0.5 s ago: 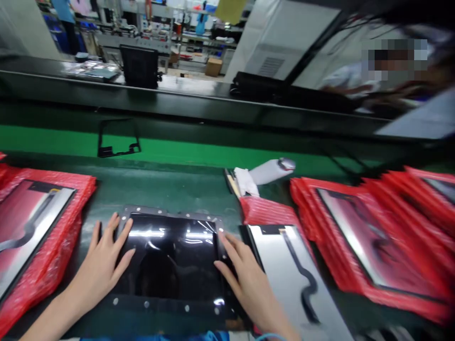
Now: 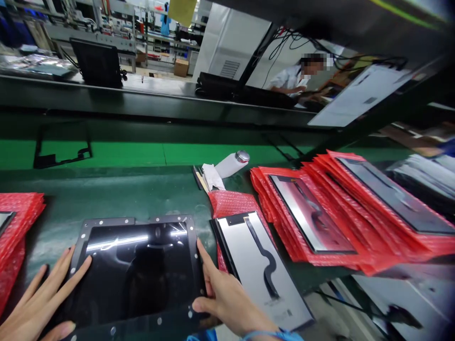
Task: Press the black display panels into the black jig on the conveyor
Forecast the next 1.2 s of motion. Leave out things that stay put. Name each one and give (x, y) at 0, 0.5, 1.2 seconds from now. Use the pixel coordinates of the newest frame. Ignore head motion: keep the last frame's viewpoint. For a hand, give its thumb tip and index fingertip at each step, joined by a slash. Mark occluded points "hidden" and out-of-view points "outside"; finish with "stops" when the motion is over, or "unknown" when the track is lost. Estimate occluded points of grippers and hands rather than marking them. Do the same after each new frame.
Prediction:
left hand: (72, 304)/(85, 261) (80, 302)/(85, 267) (87, 301)/(77, 268)
right hand: (202, 307)/(200, 240) (195, 285)/(198, 246) (154, 231)/(138, 216)

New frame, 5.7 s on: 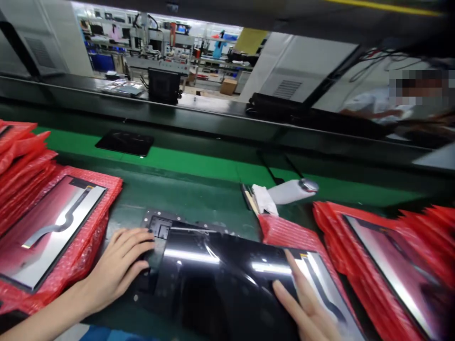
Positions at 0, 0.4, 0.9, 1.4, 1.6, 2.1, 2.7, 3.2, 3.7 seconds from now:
black display panel: hidden (198, 265) (197, 260) (194, 265) (195, 267) (198, 272) (188, 264) (187, 263) (181, 269)
left hand: (144, 262)/(157, 245) (147, 253)/(157, 230) (147, 255)/(157, 231) (143, 247)/(153, 227) (140, 245)/(149, 222) (142, 258)/(155, 233) (139, 275)/(151, 238) (155, 244)/(163, 218) unknown

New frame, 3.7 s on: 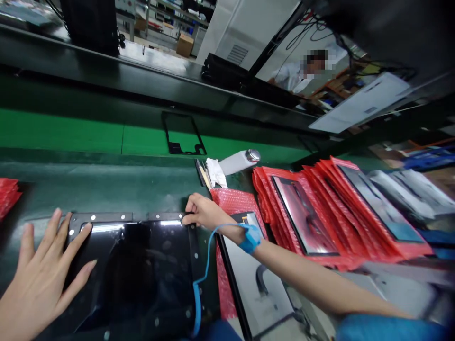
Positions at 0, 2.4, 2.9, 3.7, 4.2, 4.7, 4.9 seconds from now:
black display panel: (132, 273) (127, 261) (137, 270) (129, 265) (154, 262) (152, 255) (151, 253)
right hand: (182, 221)/(189, 211) (191, 226)/(189, 211) (187, 226)/(185, 211) (185, 208)/(185, 214) (182, 221)/(186, 212) (180, 217)/(183, 211) (194, 251)/(196, 222)

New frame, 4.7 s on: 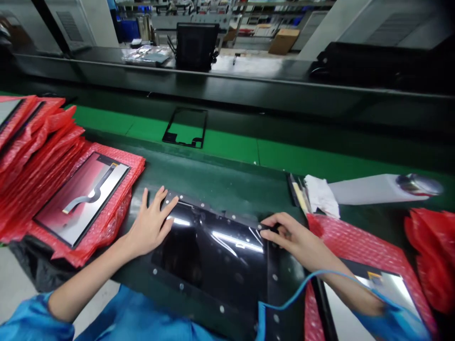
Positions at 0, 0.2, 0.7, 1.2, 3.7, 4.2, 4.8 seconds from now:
black display panel: (212, 256) (211, 253) (200, 243) (202, 242) (165, 128) stops
black display panel: (373, 305) (373, 305) (373, 305) (373, 305) outside (313, 332) (220, 260)
left hand: (170, 219)/(177, 199) (161, 231)/(171, 207) (161, 255)/(170, 223) (163, 245)/(163, 219) (161, 269)/(173, 254) (166, 270)/(179, 252) (165, 241)/(175, 218)
right hand: (260, 229)/(262, 226) (276, 272)/(280, 243) (260, 270)/(256, 239) (229, 228)/(216, 213) unknown

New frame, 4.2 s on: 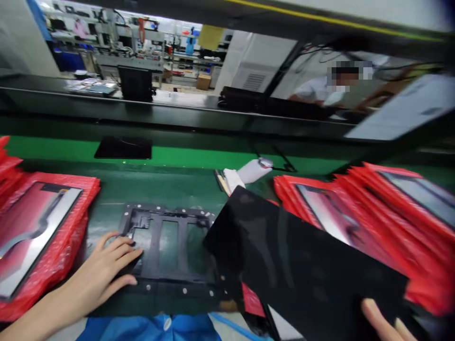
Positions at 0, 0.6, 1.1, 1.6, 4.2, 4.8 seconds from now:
black display panel: (242, 272) (179, 248) (177, 246) (178, 251) (161, 253) (162, 250)
left hand: (132, 273)/(143, 252) (129, 248)/(136, 223) (129, 247)/(135, 223) (121, 235)/(128, 213) (141, 231)/(142, 204) (132, 247)/(134, 215)

